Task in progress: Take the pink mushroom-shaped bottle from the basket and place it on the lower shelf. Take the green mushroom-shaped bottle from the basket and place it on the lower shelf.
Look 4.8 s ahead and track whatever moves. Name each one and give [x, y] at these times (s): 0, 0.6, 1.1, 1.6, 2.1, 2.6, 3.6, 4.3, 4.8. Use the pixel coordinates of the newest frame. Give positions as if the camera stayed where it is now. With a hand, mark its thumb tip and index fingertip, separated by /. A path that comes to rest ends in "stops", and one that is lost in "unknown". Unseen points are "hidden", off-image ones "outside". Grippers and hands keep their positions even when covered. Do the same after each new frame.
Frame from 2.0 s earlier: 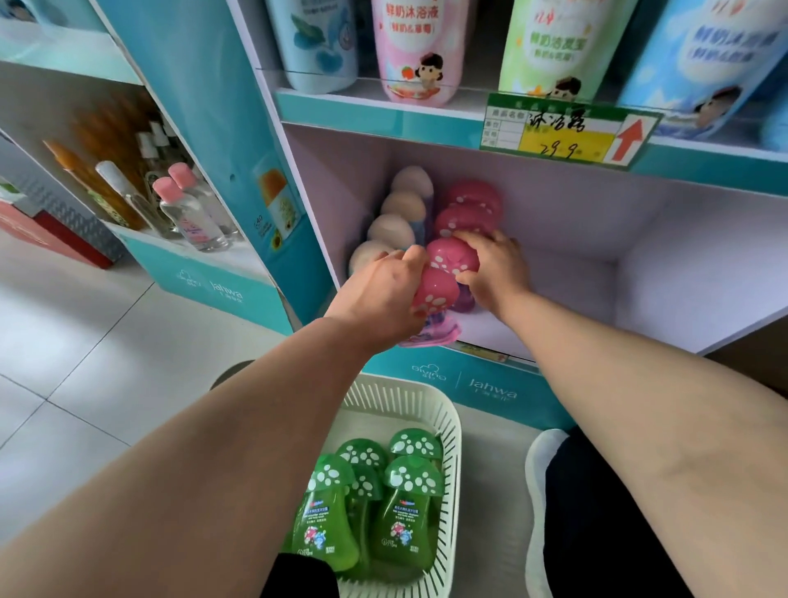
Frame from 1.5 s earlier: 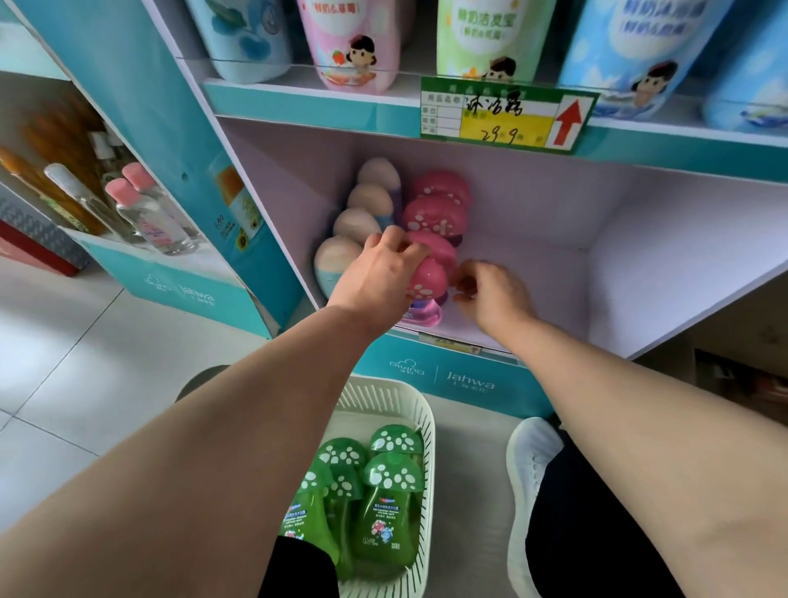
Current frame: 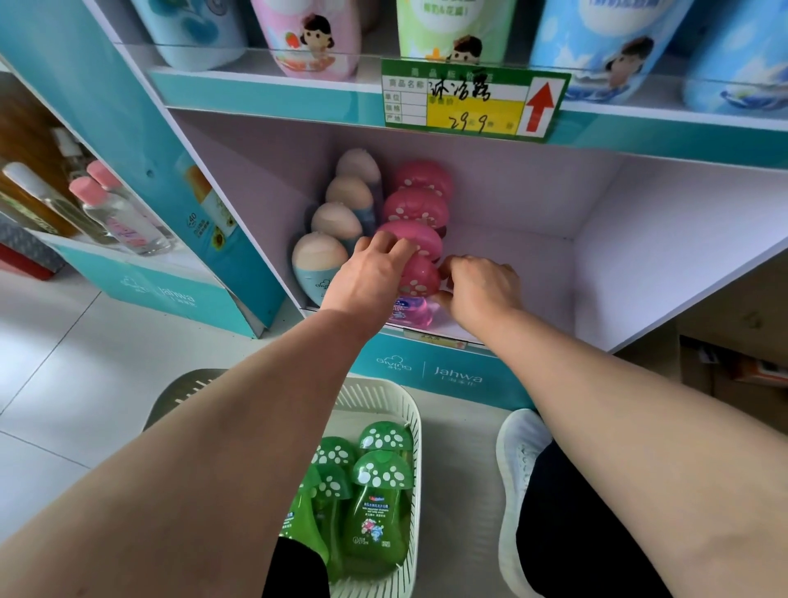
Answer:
green mushroom-shaped bottle: [302, 515] [302, 515] [302, 515] [293, 529] [271, 483] [236, 453] [289, 433] [492, 272] [501, 220]
green mushroom-shaped bottle: [377, 506] [377, 506] [377, 506] [377, 506] [372, 508] [374, 510] [372, 450] [560, 351] [541, 305]
left hand: [398, 282]/[411, 240] [357, 291]/[371, 266] [246, 402]/[267, 383] [273, 486]/[299, 437] [263, 480]/[260, 437] [231, 440]/[216, 394] [285, 419]/[272, 365] [493, 264]/[473, 209] [496, 225]/[499, 169]
right hand: [430, 286]/[441, 273] [460, 304]/[464, 290] [374, 403]/[376, 392] [369, 442]/[363, 435] [374, 446]/[367, 441] [378, 466]/[370, 456] [392, 465]/[389, 412] [561, 344]/[551, 278] [559, 292]/[547, 248]

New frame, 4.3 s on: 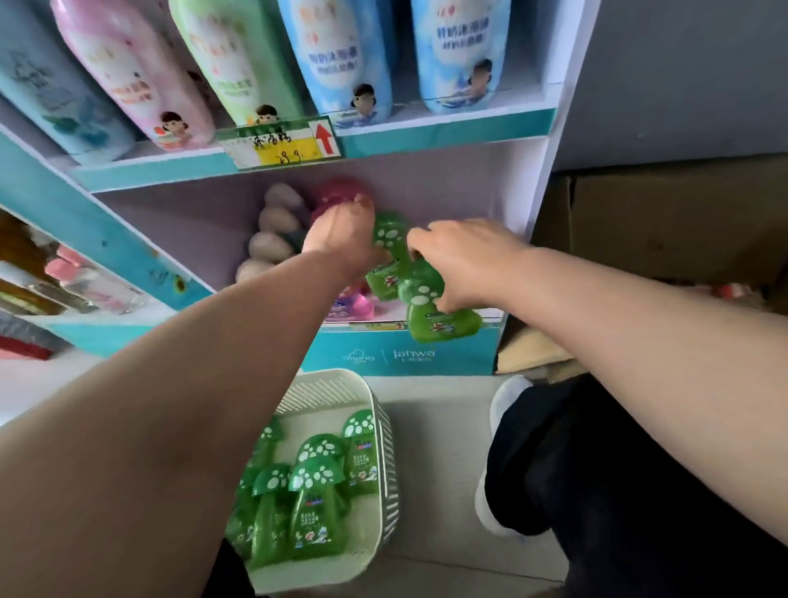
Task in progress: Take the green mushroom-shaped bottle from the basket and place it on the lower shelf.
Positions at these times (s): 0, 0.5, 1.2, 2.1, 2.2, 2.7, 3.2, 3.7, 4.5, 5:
green mushroom-shaped bottle: [388, 256] [409, 215] [412, 206] [405, 189] stops
green mushroom-shaped bottle: [433, 303] [427, 281] [433, 272] [413, 251] [408, 244] [402, 230] [403, 231] [412, 223] stops
left hand: [388, 250]/[364, 211] [406, 217]/[399, 171] [397, 196]/[391, 156] [296, 298]/[315, 281] [296, 284]/[313, 267] [281, 268]/[287, 252] [301, 278]/[317, 261] [282, 297]/[298, 285] [233, 465]/[246, 457] [234, 468]/[248, 458]
right hand: [438, 298]/[420, 250] [442, 259]/[425, 227] [442, 259]/[426, 222] [412, 251]/[407, 212] [409, 244]/[401, 205] [407, 227]/[401, 191] [407, 232]/[403, 192] [363, 246]/[362, 225] [326, 457]/[313, 446] [313, 500]/[314, 456]

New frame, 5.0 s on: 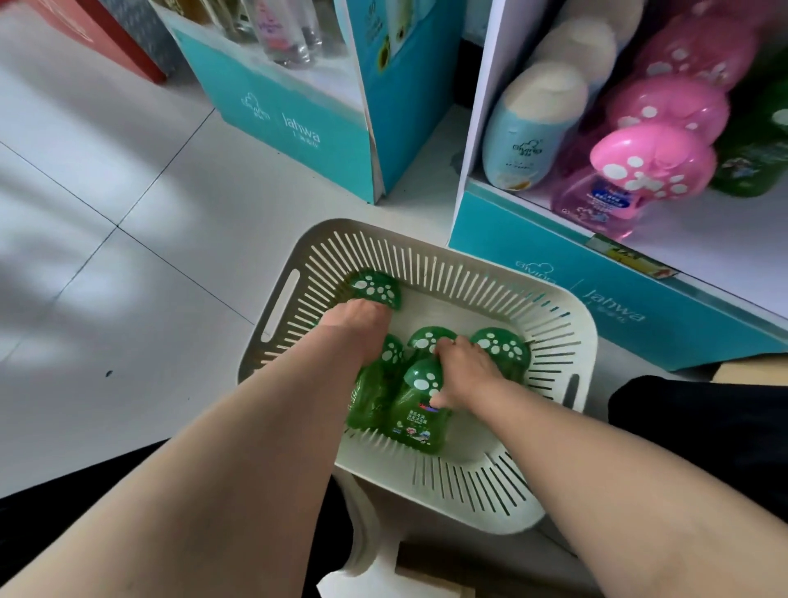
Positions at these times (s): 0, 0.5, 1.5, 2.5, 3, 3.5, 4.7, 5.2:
green mushroom-shaped bottle: [373, 383] [377, 399] [415, 327] [780, 200] [759, 190] [762, 186] [766, 153] [766, 153]
green mushroom-shaped bottle: [421, 406] [458, 352] [562, 342] outside outside outside [726, 220] [712, 222]
left hand: [365, 328]/[378, 323] [388, 350]/[393, 339] [419, 340]/[410, 270] outside [762, 175]/outside [764, 158]/outside [607, 204]/[647, 163] [581, 222]/[611, 187]
right hand: [430, 401]/[440, 354] [465, 362]/[463, 319] [579, 369]/[585, 294] outside outside outside [760, 237]/outside [750, 243]/outside

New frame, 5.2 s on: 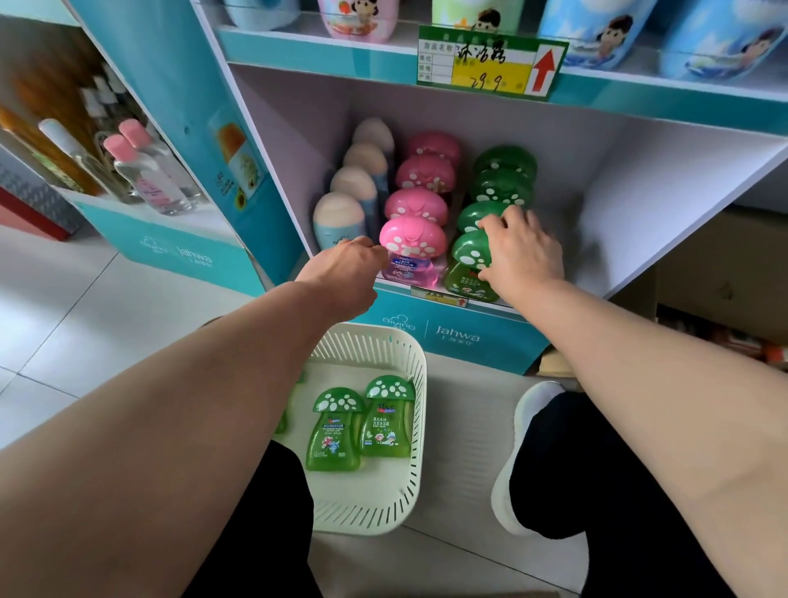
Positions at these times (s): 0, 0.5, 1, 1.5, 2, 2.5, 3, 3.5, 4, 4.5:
green mushroom-shaped bottle: [335, 429] [335, 429] [335, 429] [352, 442] [304, 417] [307, 407] [299, 387] [334, 369] [510, 309] [570, 258]
green mushroom-shaped bottle: [388, 417] [388, 417] [388, 417] [381, 420] [385, 422] [374, 467] [352, 401] [417, 381] [581, 385] [575, 360]
left hand: [370, 282]/[384, 257] [305, 315]/[320, 302] [303, 403]/[316, 386] [342, 411]/[341, 385] [292, 416]/[281, 373] [296, 407]/[276, 369] [282, 389]/[272, 351] [344, 374]/[314, 305] [541, 314]/[491, 250] [598, 249]/[558, 201]
right hand: [481, 272]/[489, 224] [431, 318]/[413, 306] [384, 377]/[364, 374] [380, 374]/[370, 364] [390, 399]/[381, 372] [370, 451]/[371, 410] [350, 411]/[342, 366] [430, 394]/[422, 336] [593, 391]/[585, 325] [592, 356]/[589, 307]

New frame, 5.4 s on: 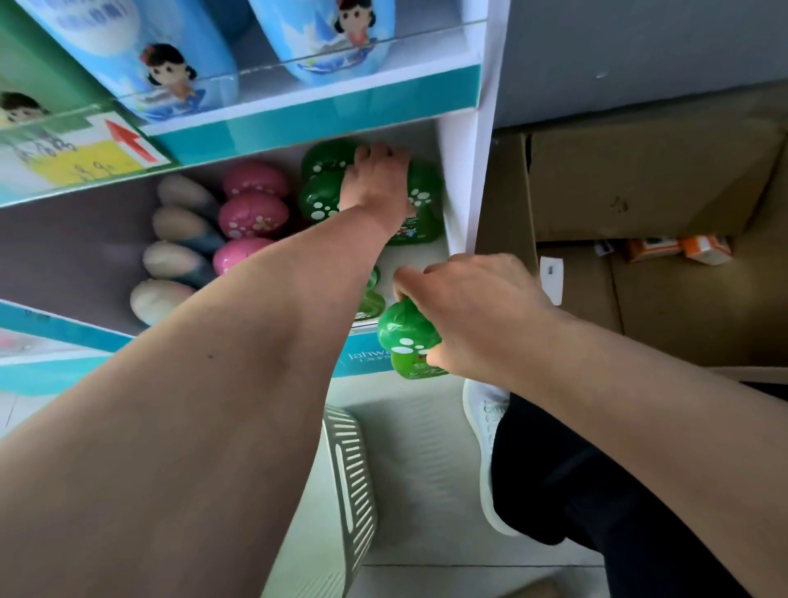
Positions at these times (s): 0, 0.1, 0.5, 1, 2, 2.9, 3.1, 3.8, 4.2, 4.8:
green mushroom-shaped bottle: [419, 203] [420, 200] [421, 181] [409, 182] [390, 169] stops
green mushroom-shaped bottle: [410, 339] [407, 344] [403, 353] [403, 339] [406, 268] [409, 220] [405, 219] [400, 225] [413, 221] [413, 221]
left hand: [409, 203]/[397, 151] [404, 199]/[399, 149] [391, 170]/[389, 128] [363, 179]/[381, 124] [216, 412]/[224, 380] [269, 378]/[274, 347] [272, 375]/[277, 345] [262, 374]/[267, 340] [190, 458]/[206, 412] [95, 552]/[113, 526]
right hand: [421, 321]/[398, 278] [418, 328]/[393, 284] [411, 342]/[384, 294] [405, 326]/[380, 281] [401, 275]/[391, 214] [406, 208]/[401, 168] [405, 207]/[395, 166] [396, 217]/[381, 164] [275, 320]/[258, 291] [207, 471]/[192, 451]

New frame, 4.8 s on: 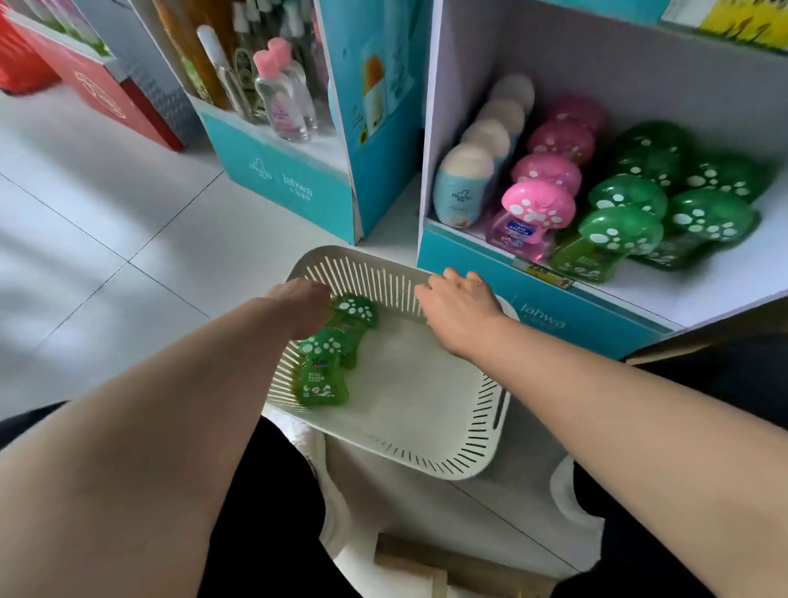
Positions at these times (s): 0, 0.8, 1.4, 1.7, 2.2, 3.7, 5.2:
green mushroom-shaped bottle: [320, 367] [334, 378] [378, 331] [360, 296] [283, 263] [234, 282] [613, 278]
green mushroom-shaped bottle: [348, 325] [348, 325] [348, 325] [348, 325] [348, 325] [337, 356] [676, 368]
left hand: [314, 312]/[322, 304] [330, 352]/[340, 328] [369, 330]/[384, 289] [355, 291]/[372, 251] [289, 248]/[291, 202] [234, 278]/[226, 251] [598, 270]/[605, 215]
right hand: [435, 310]/[427, 289] [429, 328]/[420, 311] [450, 324]/[436, 303] [474, 318]/[458, 301] [433, 305]/[418, 294] [336, 352]/[366, 327] [663, 380]/[668, 298]

